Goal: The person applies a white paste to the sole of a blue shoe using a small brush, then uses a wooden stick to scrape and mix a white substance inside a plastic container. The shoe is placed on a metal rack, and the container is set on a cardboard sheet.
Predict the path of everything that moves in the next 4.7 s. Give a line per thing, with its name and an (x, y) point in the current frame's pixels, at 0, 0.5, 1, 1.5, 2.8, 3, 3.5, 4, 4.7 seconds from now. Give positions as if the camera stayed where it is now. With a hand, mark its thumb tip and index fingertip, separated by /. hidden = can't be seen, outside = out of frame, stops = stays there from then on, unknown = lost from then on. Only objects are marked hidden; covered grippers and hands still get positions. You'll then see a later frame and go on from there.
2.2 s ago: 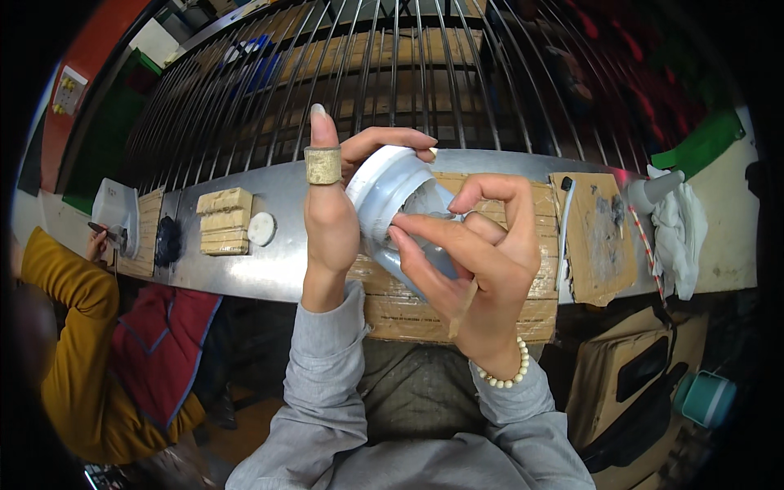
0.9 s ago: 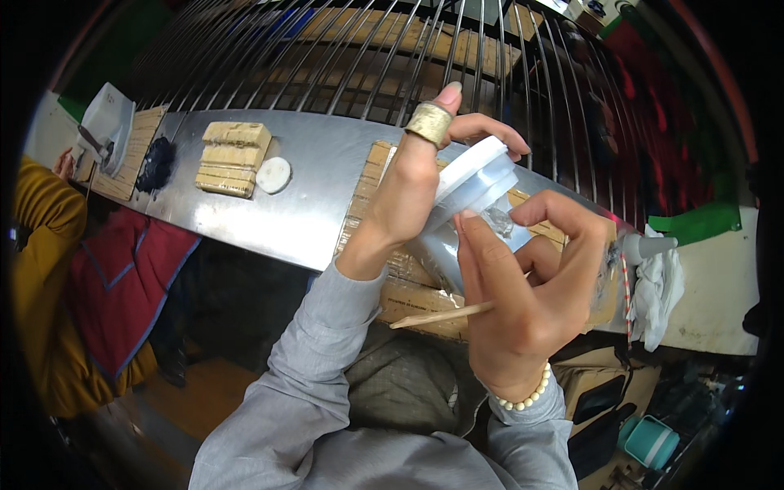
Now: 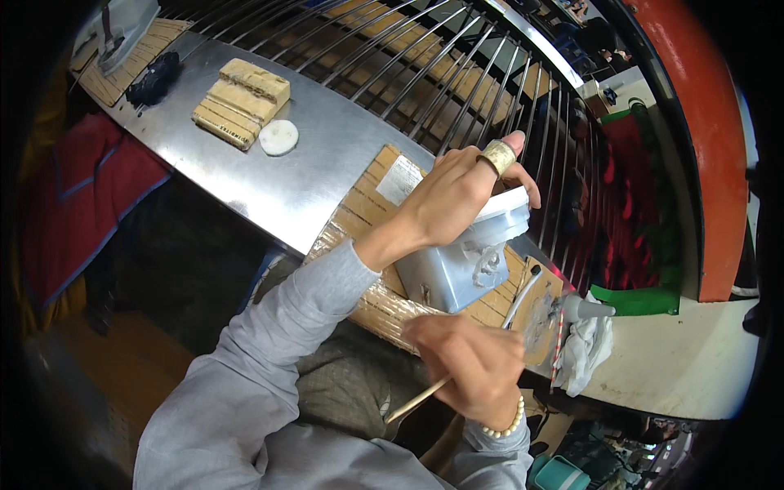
thin wooden stick: (423, 397) (448, 291) (437, 350) (458, 309) (522, 344) (487, 337) (491, 329) (498, 327) (558, 355)
strip of dried glue film: (486, 261) (486, 261) (486, 261) (486, 261) (486, 261) (475, 258) (488, 258) (485, 267) (528, 284)
right hand: (432, 329)/(436, 323) (484, 248)/(488, 242) (428, 309)/(450, 304) (487, 259)/(475, 242) (520, 293)/(525, 285) (508, 285)/(503, 263) (500, 266)/(488, 266) (515, 287)/(508, 275) (545, 307)/(560, 305)

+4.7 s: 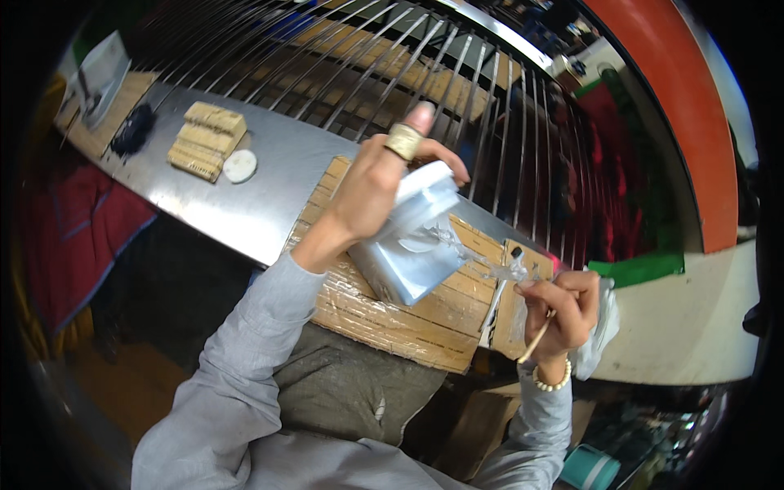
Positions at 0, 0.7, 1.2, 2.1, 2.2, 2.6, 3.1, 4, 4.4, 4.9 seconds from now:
translucent plastic glue container with white lid: (410, 239) (420, 234) (417, 232) (413, 230) (412, 231) (414, 230) (415, 231) (420, 231) (411, 228) (421, 223)
thin wooden stick: (537, 337) (646, 374) (629, 315) (563, 278) (555, 277) (537, 284) (564, 295) (562, 313) (441, 342) (384, 308)
strip of dried glue film: (490, 266) (571, 281) (574, 258) hidden hidden hidden hidden hidden hidden hidden
small glue-stained cardboard piece: (517, 300) (517, 300) (517, 300) (518, 302) (517, 303) (518, 311) (529, 312) stops
left hand: (415, 112)/(457, 180) (402, 101)/(451, 172) (390, 97)/(445, 164) (385, 99)/(433, 164) (385, 99)/(433, 163) (386, 101)/(436, 162) (390, 102)/(438, 162) (400, 103)/(444, 167) (393, 95)/(439, 159) (404, 102)/(449, 166)
right hand: (516, 288)/(528, 282) (639, 311)/(644, 313) (588, 272)/(598, 265) (559, 273)/(561, 269) (552, 274)/(553, 268) (537, 287)/(541, 283) (564, 297)/(571, 284) (557, 306)/(556, 285) (410, 294)/(432, 271) (379, 252)/(400, 237)

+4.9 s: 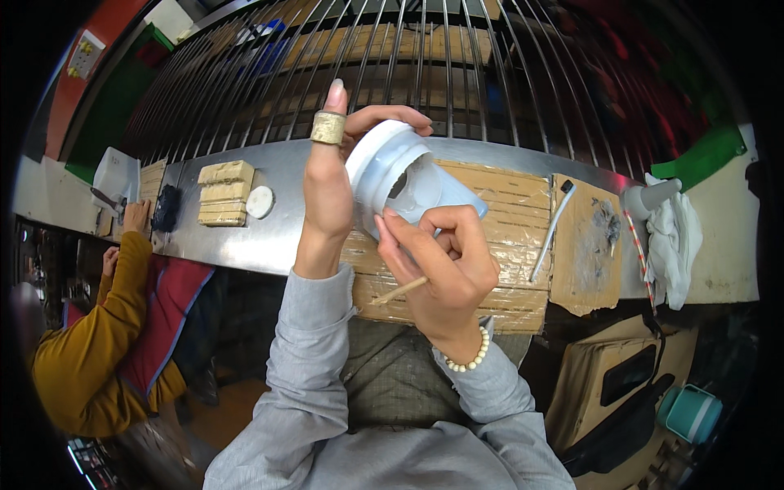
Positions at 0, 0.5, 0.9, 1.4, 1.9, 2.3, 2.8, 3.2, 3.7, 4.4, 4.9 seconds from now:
thin wooden stick: (402, 290) (459, 310) (412, 313) (425, 296) (467, 214) (476, 198) (593, 206) (649, 225) (638, 208) (442, 240) (405, 216)
left hand: (325, 87)/(419, 119) (323, 87)/(420, 119) (326, 86)/(421, 120) (331, 88)/(425, 125) (332, 87)/(424, 122) (327, 86)/(421, 120) (316, 90)/(412, 120) (310, 94)/(404, 118) (319, 91)/(408, 117) (322, 89)/(412, 117) (324, 88)/(415, 118)
right hand: (384, 234)/(391, 214) (407, 235)/(422, 212) (393, 235)/(396, 216) (395, 233)/(408, 221) (417, 202)/(432, 192) (441, 175)/(459, 166) (527, 151)/(542, 149) (639, 215)/(645, 212) (623, 207)/(628, 201) (432, 239)/(428, 206) (400, 217)/(402, 193)

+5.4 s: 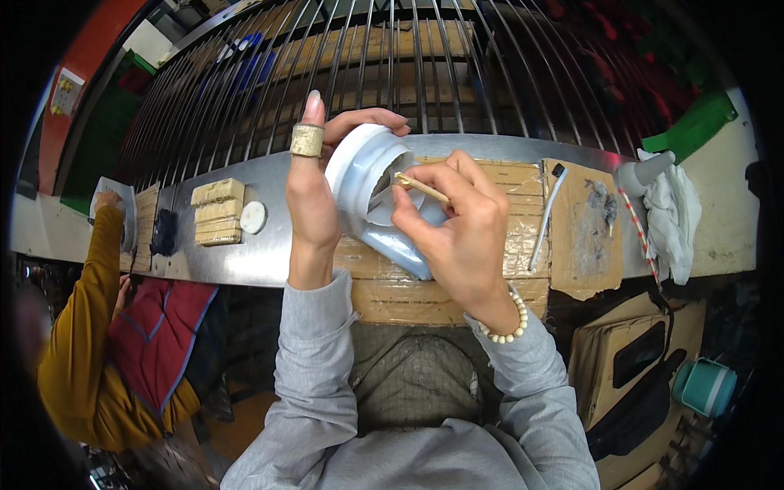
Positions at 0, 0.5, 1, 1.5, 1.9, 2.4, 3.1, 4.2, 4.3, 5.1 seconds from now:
translucent plastic glue container with white lid: (383, 202) (398, 201) (399, 201) (387, 203) (389, 202) (364, 193) (364, 195) (380, 202) stops
thin wooden stick: (424, 189) (558, 170) (673, 195) (635, 181) (621, 187) (444, 187) (418, 170) (399, 163) (401, 166) (405, 158)
left hand: (301, 99)/(394, 118) (302, 99)/(395, 118) (302, 101)/(395, 120) (286, 109)/(377, 118) (290, 103)/(383, 118) (269, 96)/(352, 99) (272, 98)/(364, 102) (291, 95)/(370, 107) (293, 97)/(370, 110) (298, 98)/(374, 112)
right hand: (399, 196)/(408, 178) (490, 151)/(501, 142) (597, 151)/(607, 145) (621, 187)/(626, 180) (615, 195)/(620, 179) (460, 211)/(466, 202) (432, 188)/(432, 178) (437, 163)/(422, 151) (442, 153)/(426, 145) (439, 153)/(432, 146)

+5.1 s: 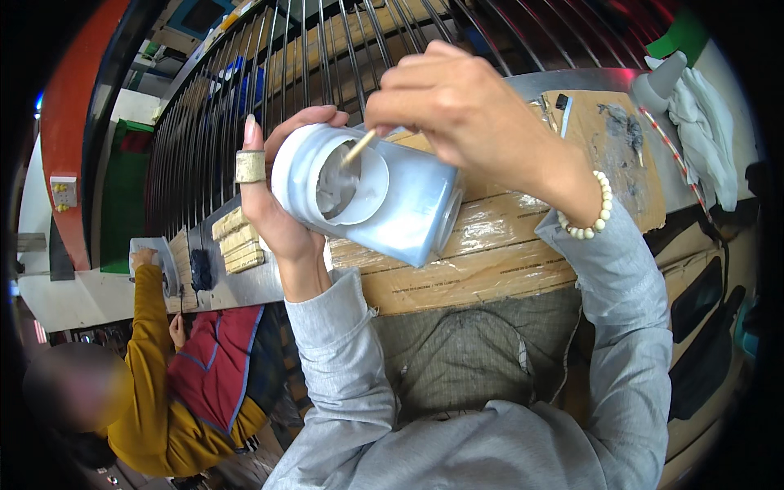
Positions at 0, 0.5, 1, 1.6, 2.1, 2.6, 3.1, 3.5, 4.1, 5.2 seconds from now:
thin wooden stick: (361, 145) (373, 154) (358, 160) (382, 192) (631, 95) (653, 130) (617, 142) (620, 145) (617, 152) hidden
left hand: (236, 131)/(321, 109) (237, 133)/(318, 111) (237, 135)/(317, 110) (221, 161)/(305, 124) (226, 149)/(299, 117) (336, 334)/(297, 239) (586, 243)/(590, 199) (581, 240)/(587, 198) (584, 233)/(590, 195) (592, 251)/(603, 202)
right hand: (399, 126)/(384, 123) (404, 145)/(398, 139) (393, 142)/(385, 130) (411, 173)/(406, 183) (655, 117)/(651, 112) (663, 147)/(665, 142) (629, 164)/(629, 154) (635, 167)/(635, 166) (639, 190)/(634, 175) (716, 206)/(708, 191)

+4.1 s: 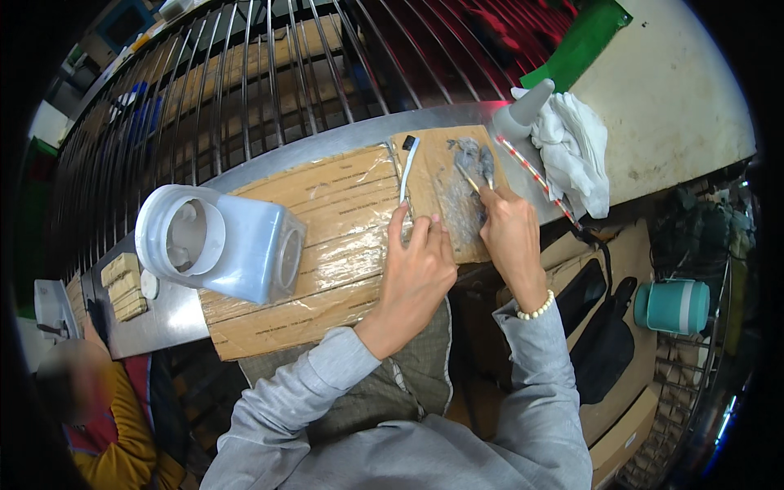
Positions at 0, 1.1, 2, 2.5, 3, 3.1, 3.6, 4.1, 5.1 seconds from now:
translucent plastic glue container with white lid: (222, 245) (222, 245) (201, 266) (195, 279) (192, 276) (192, 275) (196, 280) (195, 274) (194, 288)
thin wooden stick: (470, 181) hidden (190, 312) (170, 343) (168, 338) (173, 334) (174, 335) (173, 317) (132, 284)
left hand: (436, 261)/(439, 225) (442, 277)/(449, 232) (102, 252)/(146, 235) (97, 302)/(116, 274) (101, 321)/(113, 291) (100, 320)/(112, 290) (101, 315)/(117, 282) (99, 311)/(114, 277) (89, 274)/(109, 240)
right hand: (495, 214)/(488, 200) (572, 218)/(561, 206) (219, 307)/(217, 304) (202, 348)/(186, 333) (190, 357)/(185, 346) (192, 353)/(188, 340) (204, 349)/(196, 333) (209, 339)/(199, 321) (132, 272)/(123, 257)

